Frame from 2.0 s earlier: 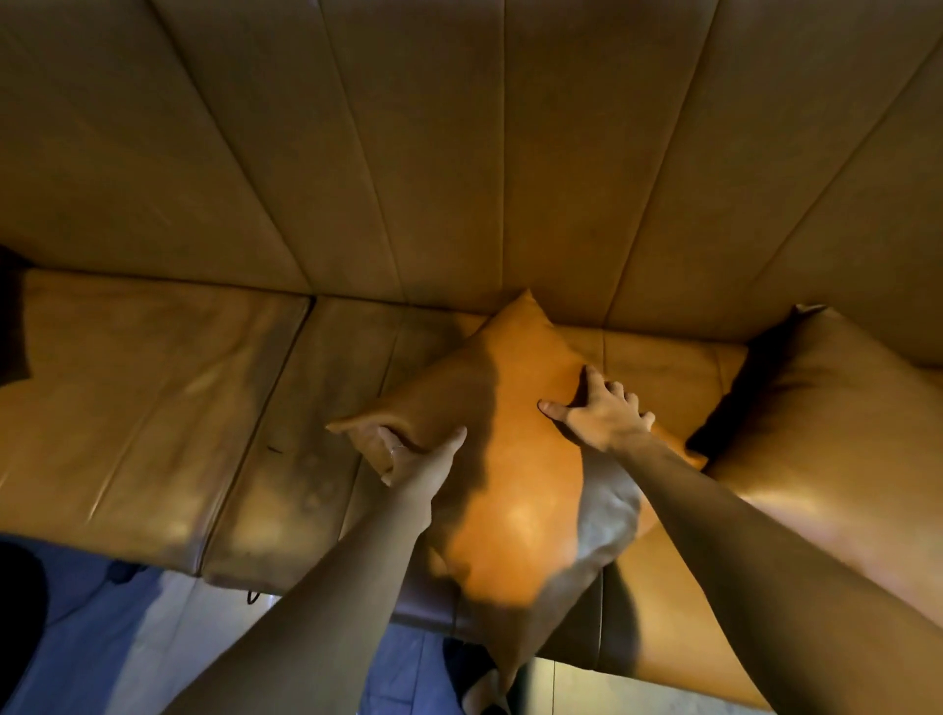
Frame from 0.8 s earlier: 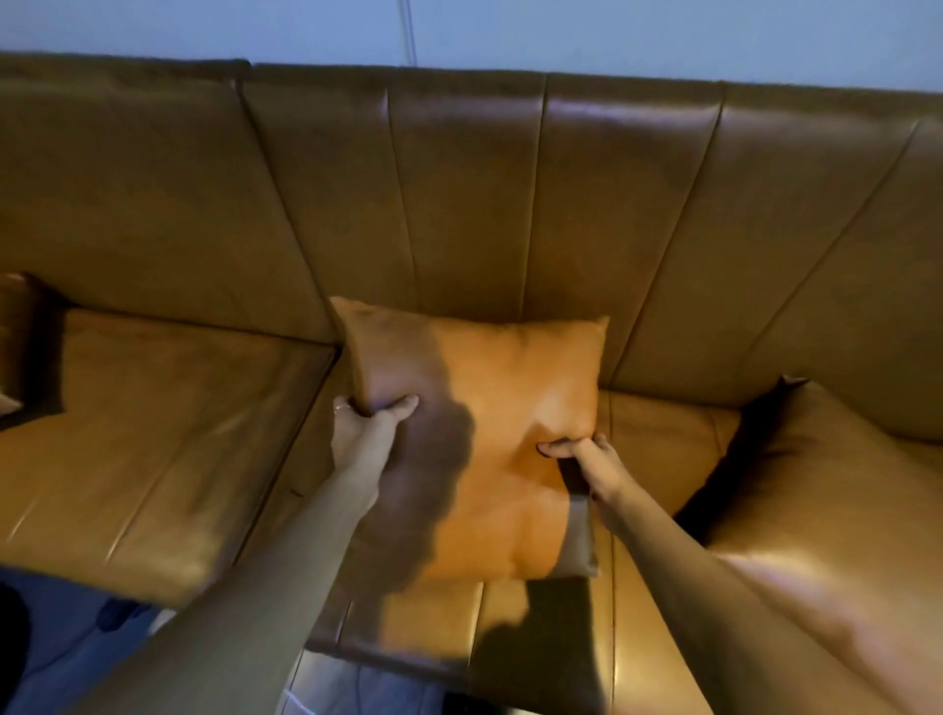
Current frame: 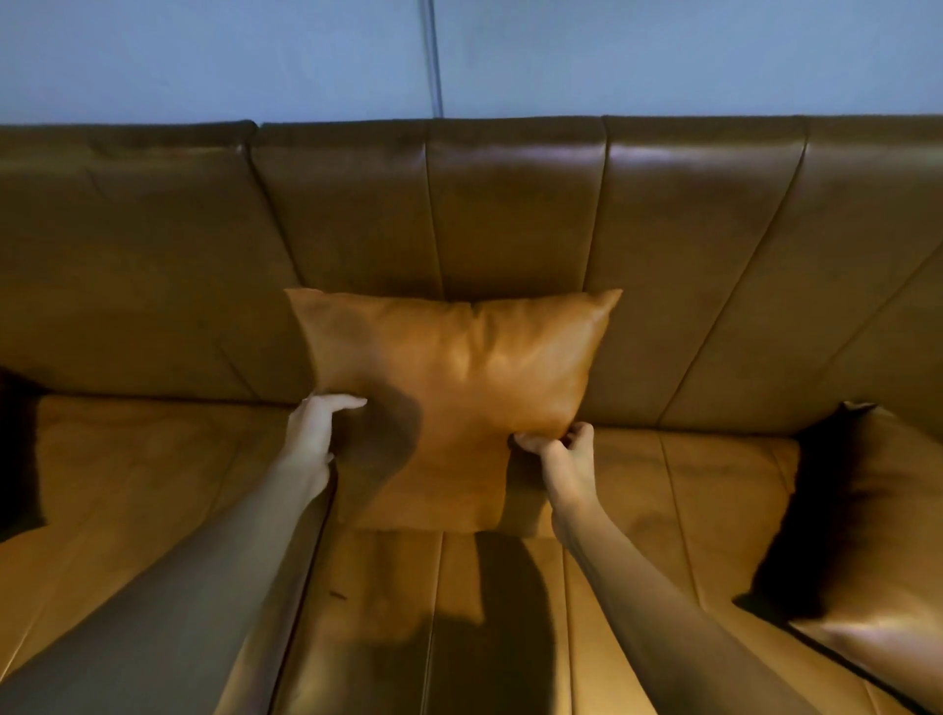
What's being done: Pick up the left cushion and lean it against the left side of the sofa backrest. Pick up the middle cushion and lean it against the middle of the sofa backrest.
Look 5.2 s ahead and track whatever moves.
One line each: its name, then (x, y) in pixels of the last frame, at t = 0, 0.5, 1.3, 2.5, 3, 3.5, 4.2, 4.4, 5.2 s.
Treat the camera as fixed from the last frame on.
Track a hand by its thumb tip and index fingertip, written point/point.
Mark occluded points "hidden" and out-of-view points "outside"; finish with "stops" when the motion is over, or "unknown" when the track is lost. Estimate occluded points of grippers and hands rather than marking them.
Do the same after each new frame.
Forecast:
tan leather cushion: (449, 410) (452, 404) (444, 391) (444, 391) (444, 391) (444, 391) (444, 391) (444, 391) hidden
tan leather cushion: (872, 548) (872, 548) (872, 548) (825, 608) (796, 601) (795, 542) (692, 441) (693, 445) (588, 413)
left hand: (367, 399)/(352, 387) (373, 383)/(363, 374) (704, 410)/(659, 369) (926, 544)/(816, 520) (941, 573)/(821, 568) outside (844, 342)/(810, 315) (841, 345)/(806, 312) outside
right hand: (517, 436)/(549, 423) (510, 418)/(550, 409) (757, 401)/(764, 362) outside outside outside outside outside outside

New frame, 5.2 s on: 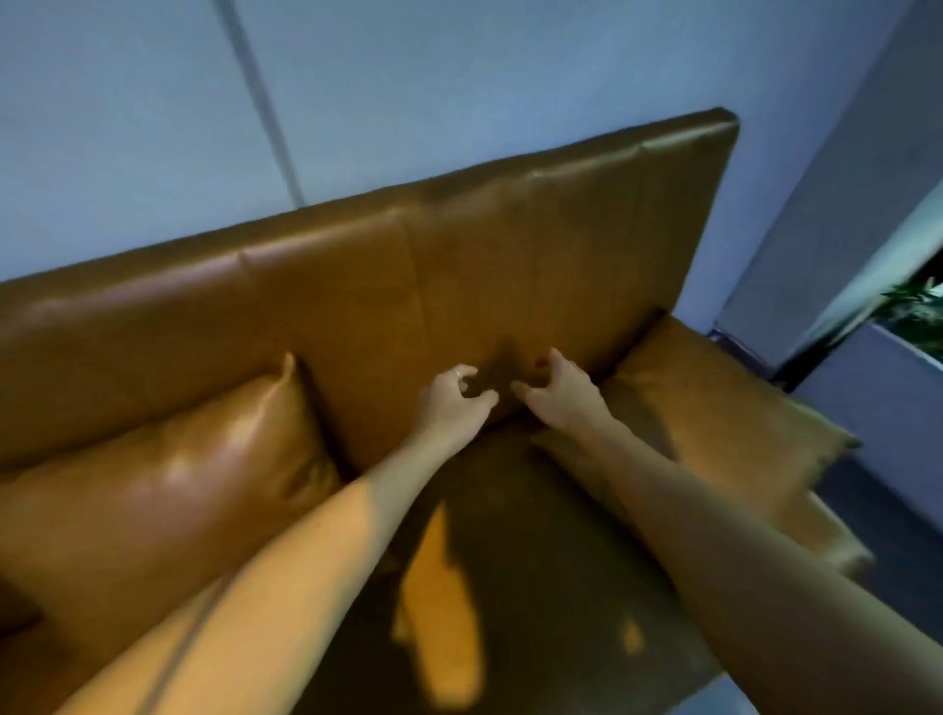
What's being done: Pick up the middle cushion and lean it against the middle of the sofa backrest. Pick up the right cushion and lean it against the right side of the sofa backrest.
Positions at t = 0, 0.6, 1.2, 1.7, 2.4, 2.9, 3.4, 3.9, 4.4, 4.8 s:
tan leather cushion: (707, 427) (707, 427) (683, 470) (662, 459) (556, 360) (554, 368) (555, 375) stops
left hand: (508, 386)/(489, 368) (659, 405)/(602, 421) (615, 412)/(594, 444) (633, 388)/(590, 412) (501, 354)/(471, 364) (499, 344)/(446, 364) (495, 348)/(437, 375) (489, 345)/(455, 369) (486, 359)/(460, 374) (483, 364)/(462, 366)
right hand: (518, 381)/(548, 353) (698, 390)/(721, 358) (711, 378)/(746, 364) (745, 358)/(765, 381) (635, 357)/(649, 341) (634, 359)/(640, 335) (628, 360)/(645, 331) (630, 306)/(645, 311) (610, 319)/(646, 310) (617, 322)/(646, 307)

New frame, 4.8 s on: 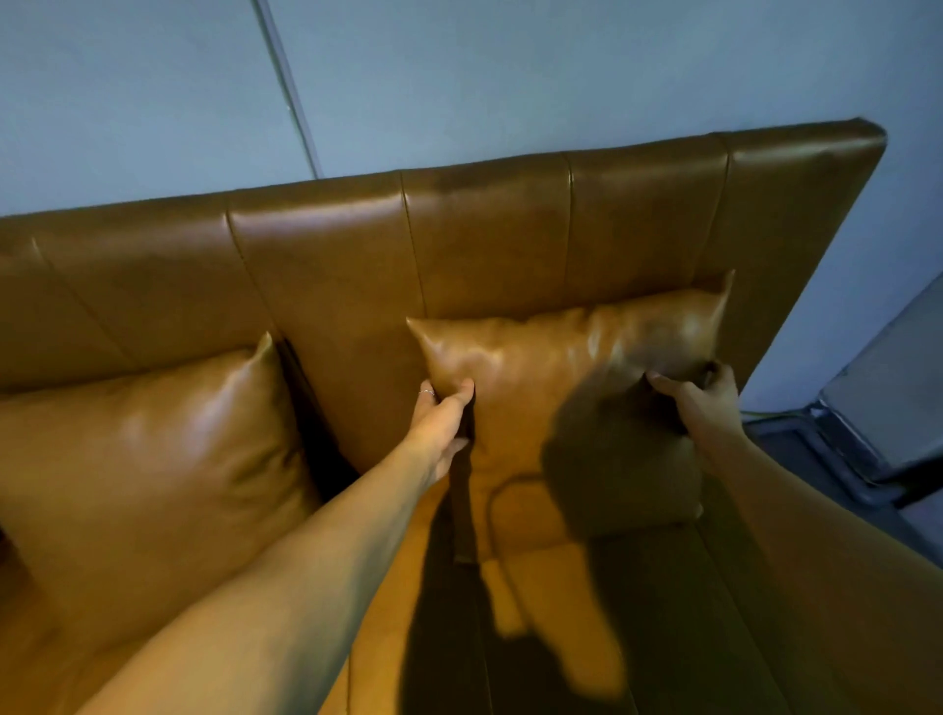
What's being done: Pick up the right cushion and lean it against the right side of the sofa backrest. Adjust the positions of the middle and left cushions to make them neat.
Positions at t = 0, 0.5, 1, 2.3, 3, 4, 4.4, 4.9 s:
tan leather cushion: (155, 486) (155, 486) (155, 486) (186, 484) (172, 491) (243, 479) stops
left hand: (470, 386)/(454, 383) (401, 345)/(375, 336) (97, 364)/(99, 368) (0, 426)/outside outside outside outside outside
right hand: (649, 370)/(698, 358) (525, 332)/(558, 277) (259, 369)/(298, 336) (195, 397)/(289, 383) (59, 440)/(122, 374) outside outside outside

